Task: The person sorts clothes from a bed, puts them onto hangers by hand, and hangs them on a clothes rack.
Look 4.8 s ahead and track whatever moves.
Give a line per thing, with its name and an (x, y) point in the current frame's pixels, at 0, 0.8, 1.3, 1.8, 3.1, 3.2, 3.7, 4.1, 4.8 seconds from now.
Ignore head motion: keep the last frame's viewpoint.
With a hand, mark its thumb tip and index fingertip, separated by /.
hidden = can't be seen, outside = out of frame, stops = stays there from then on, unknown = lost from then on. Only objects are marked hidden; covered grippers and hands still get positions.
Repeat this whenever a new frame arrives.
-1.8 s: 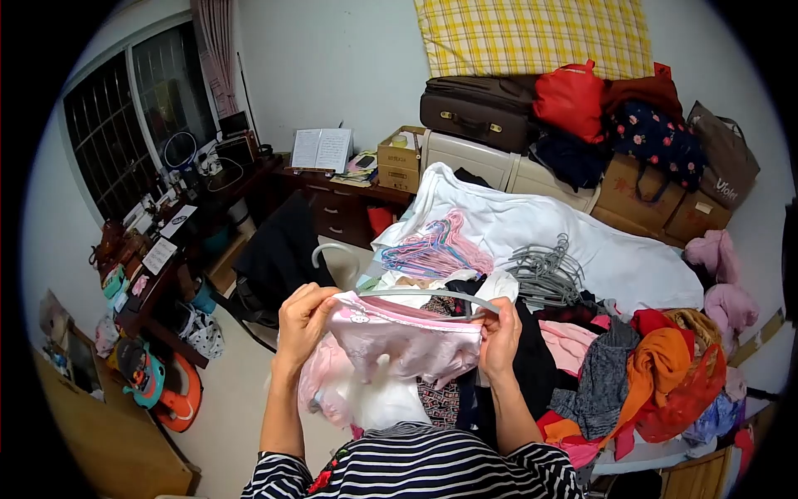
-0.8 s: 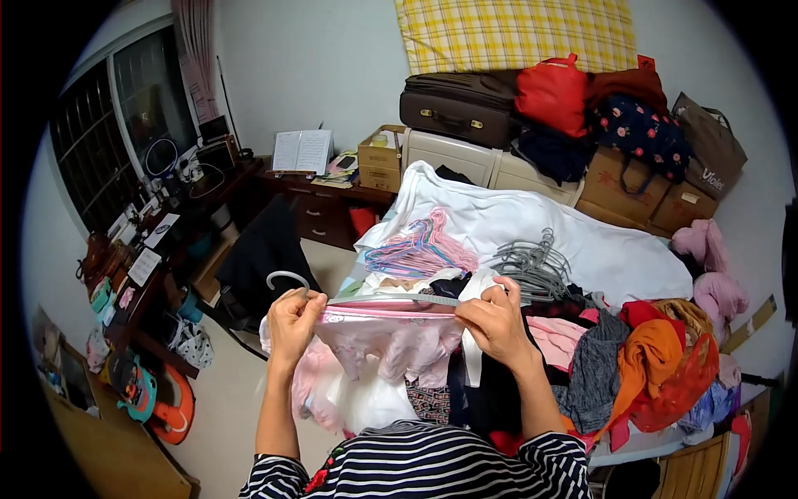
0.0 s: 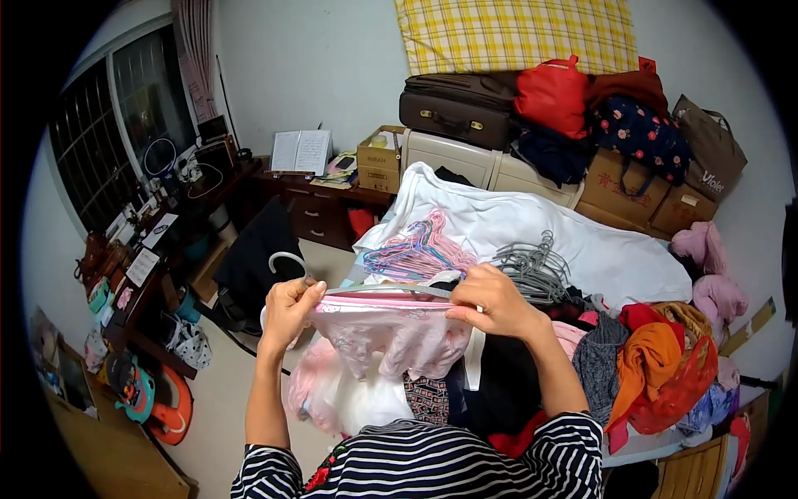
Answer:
pink patterned baby shirt: (391, 334) (398, 326) (403, 327) (430, 324) (242, 488) outside hidden hidden outside
gray plastic hanger: (349, 289) (346, 277) (388, 287) (443, 265) (184, 469) (157, 488) hidden hidden (130, 485)
left hand: (320, 286)/(317, 298) (339, 277)/(336, 290) (374, 292)/(369, 285) (325, 288)/(331, 279) (167, 456)/(169, 455) (149, 476)/(151, 476) unknown
right hand: (452, 314)/(463, 306) (435, 280)/(439, 254) (448, 294)/(454, 289) (508, 278)/(509, 277) (304, 435)/(303, 426) (257, 454)/(257, 446) (140, 470)/(149, 475) (126, 450)/(130, 455) (140, 433)/(144, 438)

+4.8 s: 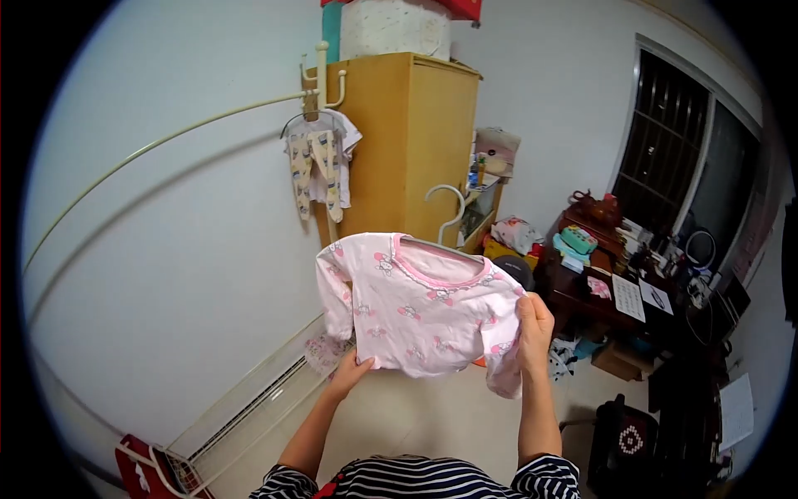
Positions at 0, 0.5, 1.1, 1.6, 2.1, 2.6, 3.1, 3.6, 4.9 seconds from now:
pink patterned baby shirt: (418, 312) (485, 360) (563, 450) (544, 459) (540, 447) (581, 426) (609, 415) hidden hidden
gray plastic hanger: (440, 246) (433, 247) (478, 264) (473, 268) (450, 263) (466, 258) hidden hidden hidden
left hand: (373, 360)/(371, 350) (409, 329)/(384, 304) (486, 376)/(462, 355) (479, 412)/(454, 399) (492, 404)/(471, 385) (550, 406)/(540, 384) (652, 455)/(658, 437) outside unknown
right hand: (523, 297)/(512, 303) (503, 282)/(492, 288) (535, 286)/(517, 290) (535, 284)/(517, 290) (525, 274)/(510, 267) (525, 369)/(518, 359) (642, 446)/(639, 442) outside unknown

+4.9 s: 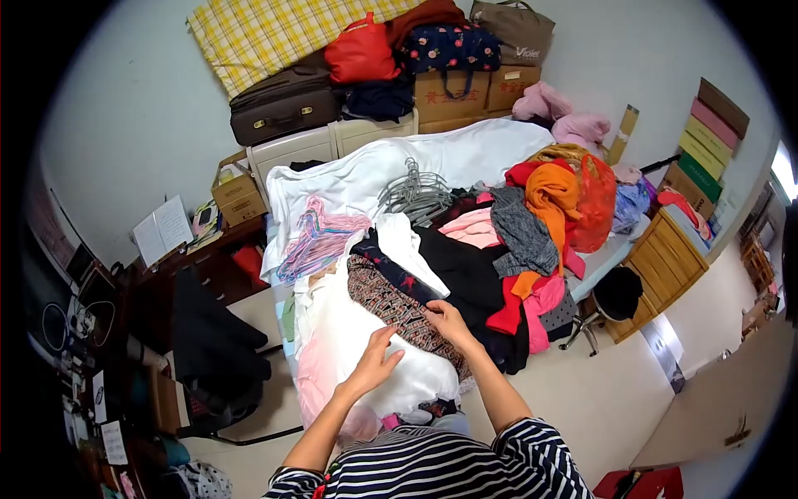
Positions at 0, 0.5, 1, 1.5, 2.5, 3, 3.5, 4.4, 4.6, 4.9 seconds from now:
white blouse: (407, 249) (399, 250) (405, 269) (435, 287) (402, 300) (349, 274) (264, 277) (397, 283) (397, 282) (395, 268)
left hand: (403, 353)/(396, 327) (416, 300)/(402, 286) (393, 284)/(393, 289) (467, 339)/(458, 333) (362, 301)/(367, 297) (264, 217)/(264, 193) (146, 262)/(96, 234) (424, 276)/(389, 259) (424, 272)/(389, 258) (421, 267)/(386, 252)
right hand: (424, 314)/(425, 305) (428, 283)/(431, 271) (437, 330)/(433, 327) (455, 250)/(452, 241) (407, 339)/(387, 336) (406, 273)/(393, 261) (372, 276)/(350, 271) (454, 233)/(447, 229) (444, 218)/(441, 217) (431, 201)/(431, 200)

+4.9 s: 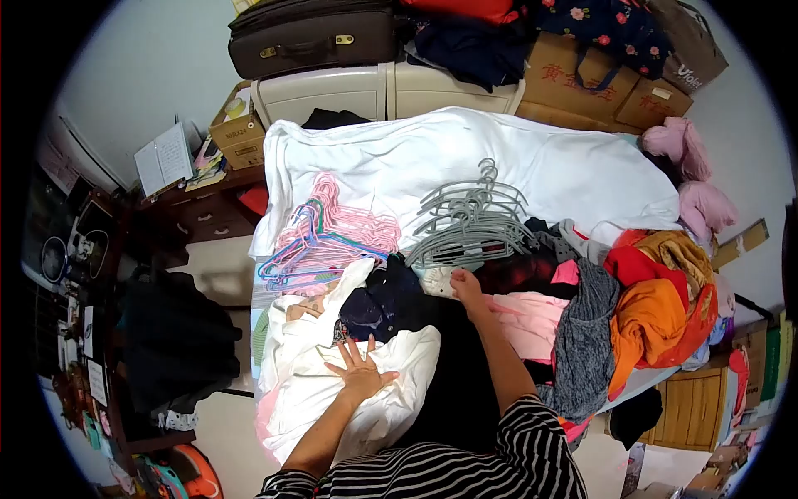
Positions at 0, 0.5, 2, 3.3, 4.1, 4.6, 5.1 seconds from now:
white blouse: (362, 380) (362, 380) (352, 433) (327, 470) (326, 494) outside outside
gray plastic hanger: hidden (472, 239) (417, 418) (371, 454) outside outside outside
left hand: (398, 374)/(369, 337) (400, 368)/(370, 333) (345, 409)/(343, 420) outside (278, 458)/(287, 450) outside outside
right hand: (449, 279)/(451, 273) (467, 249)/(469, 235) (442, 446)/(449, 448) (374, 467)/(372, 459) outside outside outside

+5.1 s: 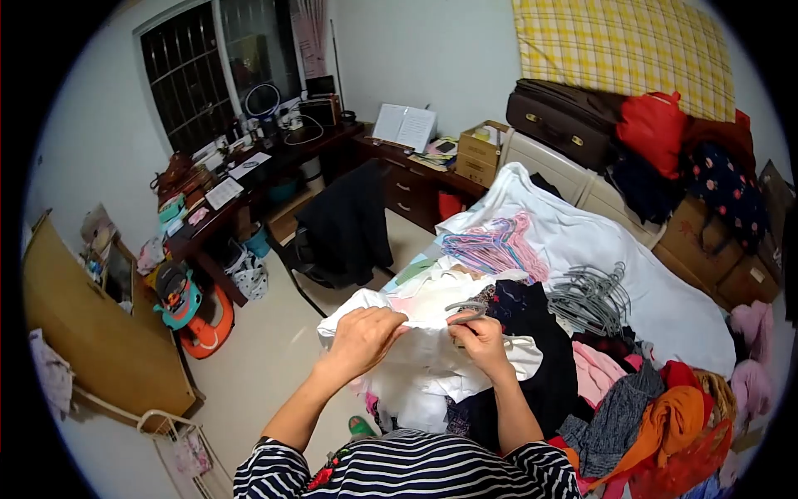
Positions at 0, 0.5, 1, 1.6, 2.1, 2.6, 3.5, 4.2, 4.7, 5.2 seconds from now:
white blouse: (418, 362) (393, 385) (310, 390) (237, 381) (252, 392) (251, 408) (206, 421) (144, 427) (126, 418) (110, 403)
gray plastic hanger: (456, 319) (371, 332) (258, 322) (227, 310) (211, 328) (231, 360) (179, 367) (118, 389) (98, 368) (78, 359)
left hand: (405, 330)/(400, 319) (358, 345)/(354, 336) (226, 330)/(227, 324) (200, 323)/(200, 320) (182, 339)/(181, 334) (212, 364)/(210, 356) (170, 371)/(173, 365) (116, 398)/(117, 393) (95, 413)/(96, 409) (75, 419)/(75, 420)
right hand: (454, 327)/(451, 324) (386, 342)/(384, 334) (385, 350)/(383, 325) (306, 419)/(295, 397) (342, 379)/(350, 366) (294, 366)/(298, 354) (211, 372)/(232, 368) (137, 379)/(137, 361) (120, 343)/(129, 341) (105, 321)/(114, 324)

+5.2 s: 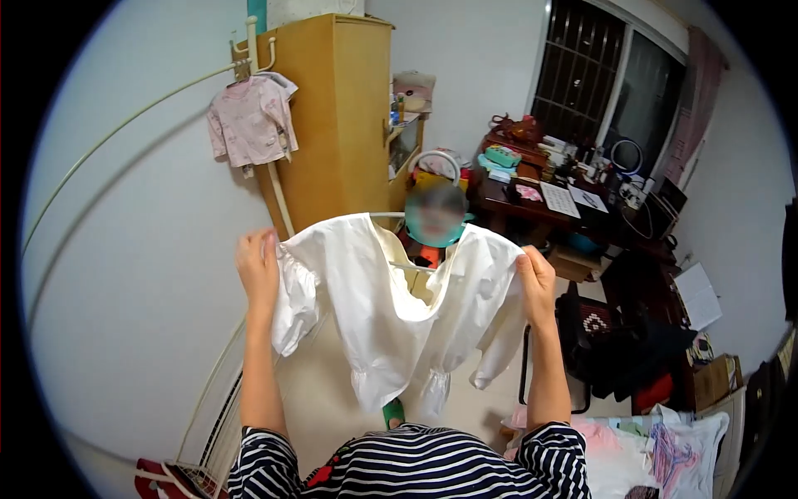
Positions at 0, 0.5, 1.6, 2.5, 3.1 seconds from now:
white blouse: (399, 318) (360, 226) (267, 170) (224, 141) (232, 138)
gray plastic hanger: (401, 216) (329, 157) (254, 125) (224, 82) (233, 81)
left hand: (274, 236)/(270, 234) (282, 175)/(280, 180) (279, 146)/(278, 136) (222, 120)/(221, 112) (222, 145)/(217, 138)
right hand: (518, 256)/(515, 266) (439, 184)/(438, 187) (298, 118)/(301, 123) (257, 82)/(262, 89) (262, 85)/(268, 90)

